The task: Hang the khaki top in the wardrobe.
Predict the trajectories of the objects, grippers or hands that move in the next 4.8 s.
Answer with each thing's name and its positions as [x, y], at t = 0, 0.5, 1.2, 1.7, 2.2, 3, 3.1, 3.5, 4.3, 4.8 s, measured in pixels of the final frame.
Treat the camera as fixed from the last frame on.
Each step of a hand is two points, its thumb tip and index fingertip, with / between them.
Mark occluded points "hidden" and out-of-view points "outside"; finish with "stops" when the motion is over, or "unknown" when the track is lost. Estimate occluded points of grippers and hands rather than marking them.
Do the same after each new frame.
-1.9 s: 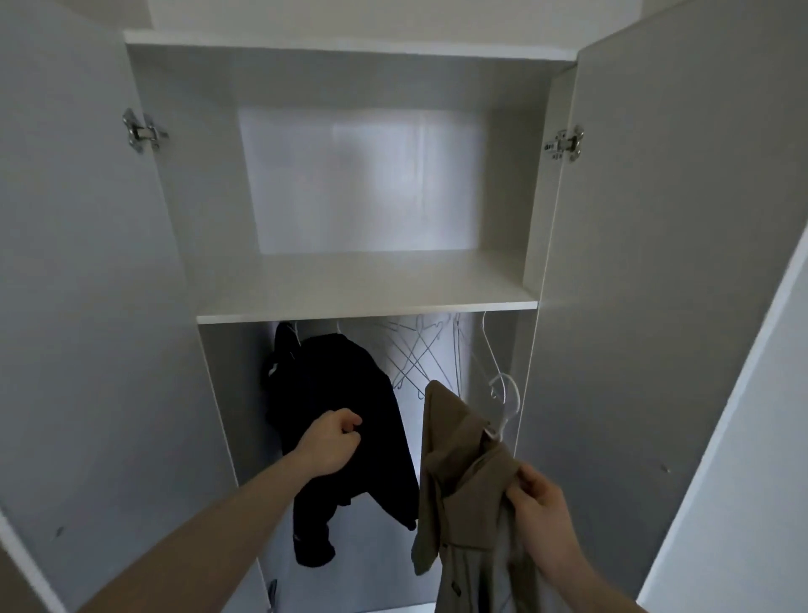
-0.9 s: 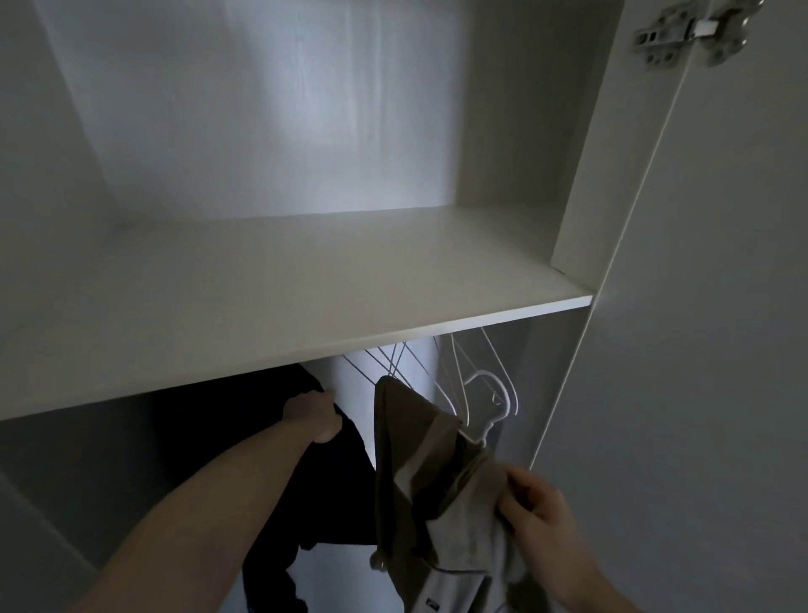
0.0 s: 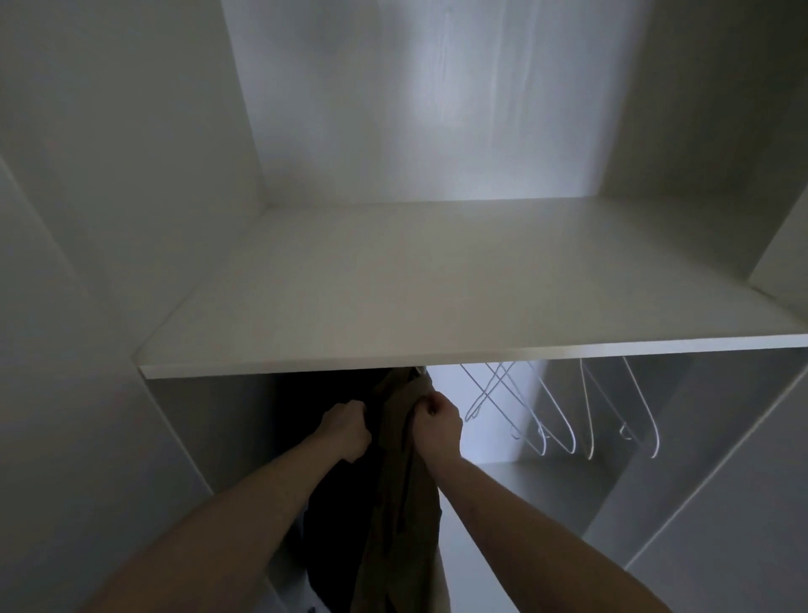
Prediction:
khaki top on a hanger: [404, 506] [414, 488] [416, 486] [431, 505] stops
white wire hanger: [502, 407] [502, 407] [502, 407] [502, 407] [501, 396] [451, 412] [449, 409] [466, 433] outside hidden
white wire hanger: hidden hidden hidden hidden [497, 383] [498, 389] [499, 391] [527, 393] [540, 393] hidden
black jacket: [341, 493] [351, 485] [346, 492] [384, 479] stops
left hand: [359, 430]/[367, 429] [366, 426]/[373, 420] [370, 423]/[380, 413] [417, 422]/[425, 421] [461, 430]/[463, 415] [441, 408]/[447, 417] [443, 404]/[446, 413] [468, 438]/[468, 445] outside outside
right hand: [426, 408]/[413, 404] [413, 369]/[407, 376] [387, 374]/[393, 373] [482, 429]/[469, 416] [513, 429]/[516, 406] [470, 399]/[479, 403] [464, 405]/[472, 414] [518, 412]/[516, 425] outside unknown

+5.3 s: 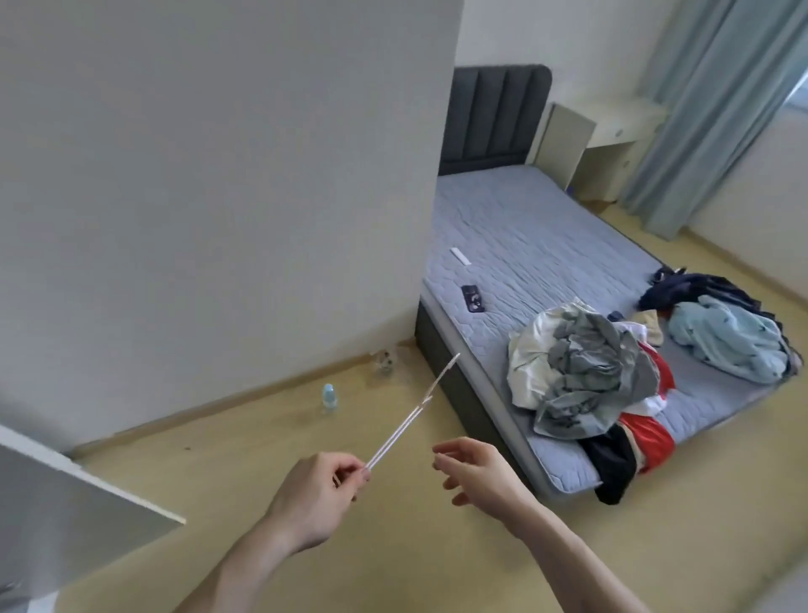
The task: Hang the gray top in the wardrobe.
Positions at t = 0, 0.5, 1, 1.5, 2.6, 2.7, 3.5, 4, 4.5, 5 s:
gray collared shirt: [593, 373] [593, 373] [593, 373] [593, 373] [625, 357] [628, 349] [593, 329] [590, 269] [566, 269] [541, 289]
white wire hanger: [404, 426] [604, 404] [698, 355] [764, 348] [750, 319] [744, 300] [683, 217] [709, 133] [686, 308] [712, 183]
left hand: [367, 469]/[365, 489] [566, 399]/[568, 409] [629, 340]/[623, 344] [652, 332]/[654, 334] [661, 317]/[664, 314] [666, 302]/[670, 299] [647, 224]/[638, 230] [652, 141]/[640, 162] [732, 63]/[749, 83] [533, 156]/[524, 173]
right hand: [437, 458]/[432, 457] [609, 399]/[599, 404] [707, 362]/[699, 366] [764, 352]/[758, 353] [750, 339]/[743, 334] [738, 330]/[737, 322] [688, 248]/[698, 254] [703, 168]/[695, 190] [646, 296]/[626, 276] [682, 172]/[710, 179]

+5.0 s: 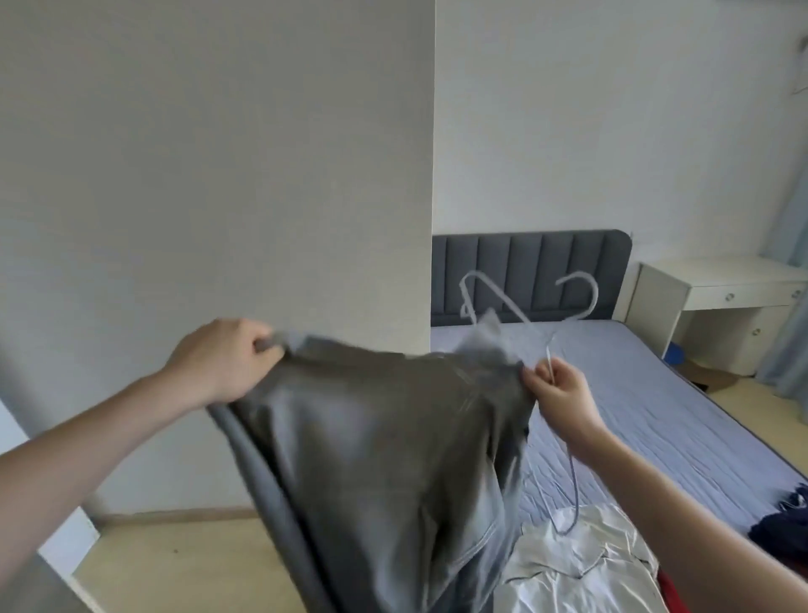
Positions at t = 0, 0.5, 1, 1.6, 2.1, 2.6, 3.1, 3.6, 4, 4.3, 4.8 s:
gray collared shirt: [391, 474] [476, 486] [481, 489] [425, 476] [432, 450] [336, 465] [316, 450] [377, 424] [421, 424] [420, 414] [406, 427]
white wire hanger: [537, 392] [502, 323] [542, 394] [566, 355] [545, 382] [506, 392] [453, 407] [446, 415] [484, 404] [481, 400] [495, 396]
left hand: [278, 344]/[252, 359] [449, 407]/[444, 385] [472, 377]/[469, 383] [363, 384]/[340, 375] [363, 326]/[355, 339] [330, 326]/[326, 328] [336, 311]/[336, 306] [361, 262]/[374, 270] [398, 370]/[402, 358] [405, 329]/[407, 334] [436, 310]/[432, 294]
right hand: [521, 372]/[543, 386] [446, 322]/[487, 329] [504, 371]/[551, 378] [537, 357]/[574, 359] [518, 375]/[551, 385] [523, 353]/[510, 383] [464, 384]/[461, 413] [450, 386]/[452, 423] [493, 351]/[492, 390] [490, 350]/[479, 382] [497, 348]/[477, 369]

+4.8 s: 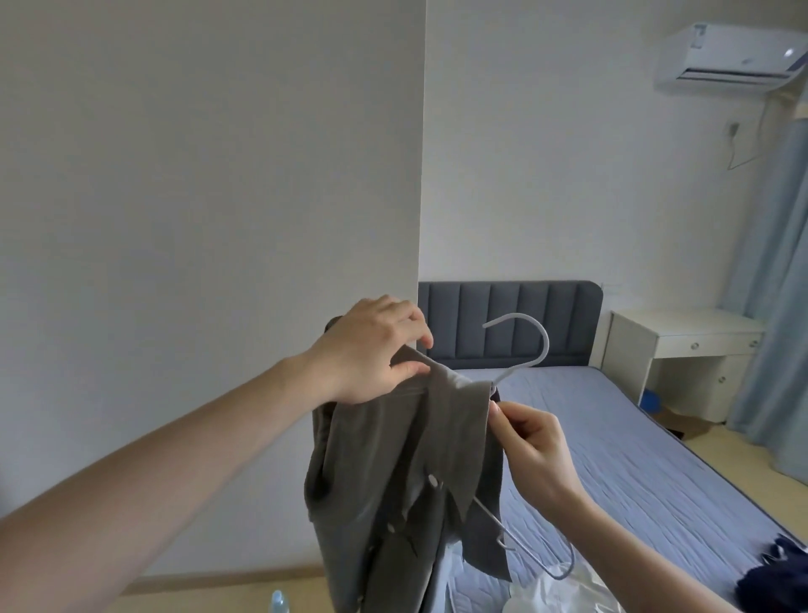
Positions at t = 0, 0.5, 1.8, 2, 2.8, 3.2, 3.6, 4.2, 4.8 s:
gray collared shirt: [398, 480] [347, 484] [393, 468] [403, 461] [391, 472] [377, 466] [400, 451] [303, 473] outside
white wire hanger: [486, 449] [455, 414] [393, 417] [393, 373] [415, 343] [408, 345] [395, 331] [235, 352] outside
left hand: [429, 364]/[425, 349] [386, 345]/[355, 356] [323, 359]/[295, 373] [320, 343]/[304, 365] [359, 356]/[334, 378] [348, 357]/[335, 374] [340, 351]/[327, 368] [165, 486]/[166, 473] outside
right hand: [487, 402]/[468, 422] [547, 431]/[509, 446] [517, 291]/[512, 297] [496, 288]/[485, 291] [376, 458]/[378, 434] [493, 384]/[489, 369] [481, 373]/[478, 396] [343, 405]/[352, 427] outside

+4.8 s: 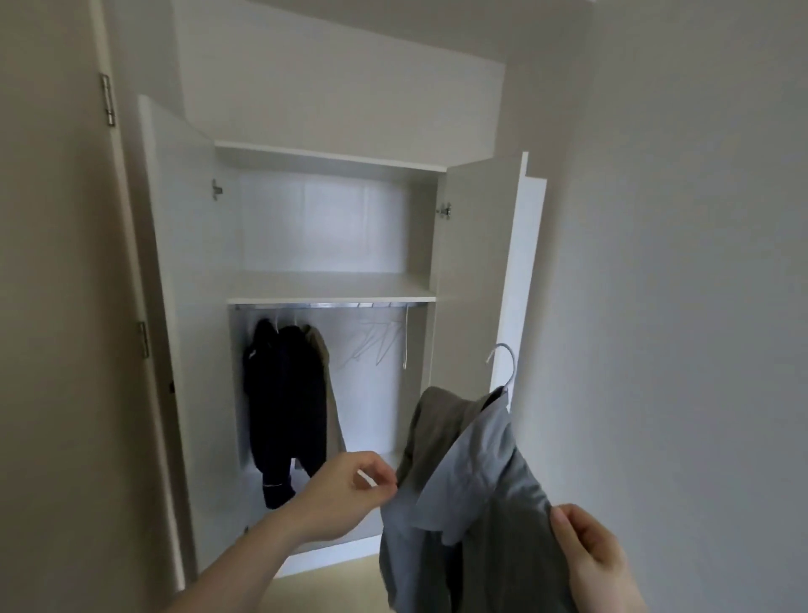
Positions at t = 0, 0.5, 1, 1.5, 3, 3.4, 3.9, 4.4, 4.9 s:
gray collared shirt: [473, 512] [389, 474] [349, 456] [337, 449] [363, 454] [363, 431] [347, 420] [342, 437] [347, 429]
white wire hanger: [502, 386] [407, 348] [352, 329] [339, 331] [360, 332] [351, 318] hidden hidden hidden
left hand: [395, 485]/[399, 486] [346, 412]/[349, 416] [384, 370]/[377, 381] [345, 374]/[341, 377] [370, 361]/[371, 361] [359, 344]/[360, 346] [346, 334]/[347, 337] [338, 348]/[339, 351] [338, 326]/[339, 329]
right hand: [549, 516]/[544, 543] [430, 423]/[424, 437] [380, 381]/[374, 385] [368, 362]/[366, 363] [377, 355]/[377, 358] [385, 347]/[384, 347] [378, 345]/[378, 346] [368, 345]/[367, 343] [365, 345]/[364, 345]

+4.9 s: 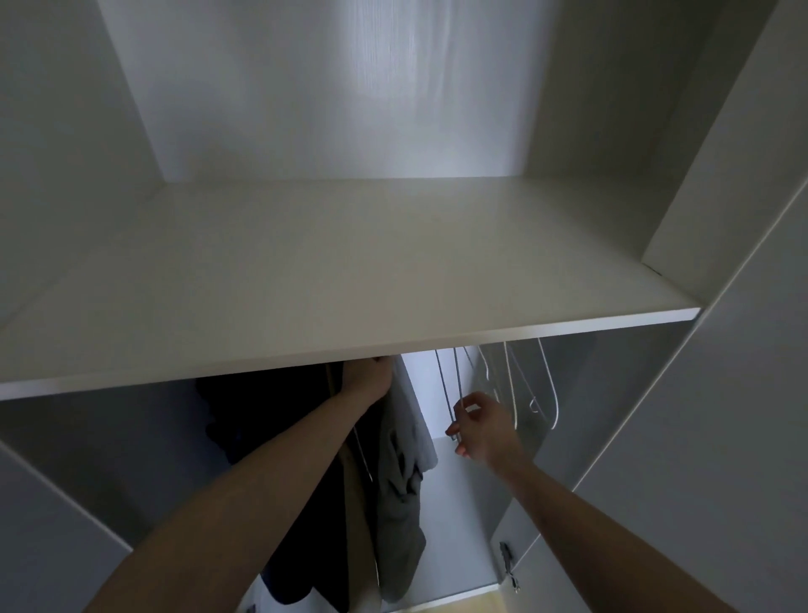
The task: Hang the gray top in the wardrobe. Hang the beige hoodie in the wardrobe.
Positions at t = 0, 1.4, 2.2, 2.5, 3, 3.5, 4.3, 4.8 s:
white wire hanger: [451, 394] [438, 435] hidden hidden hidden hidden hidden hidden
left hand: [385, 349]/[385, 349] [383, 453]/[390, 445] outside unknown
right hand: [457, 410]/[454, 410] [477, 479]/[468, 486] unknown

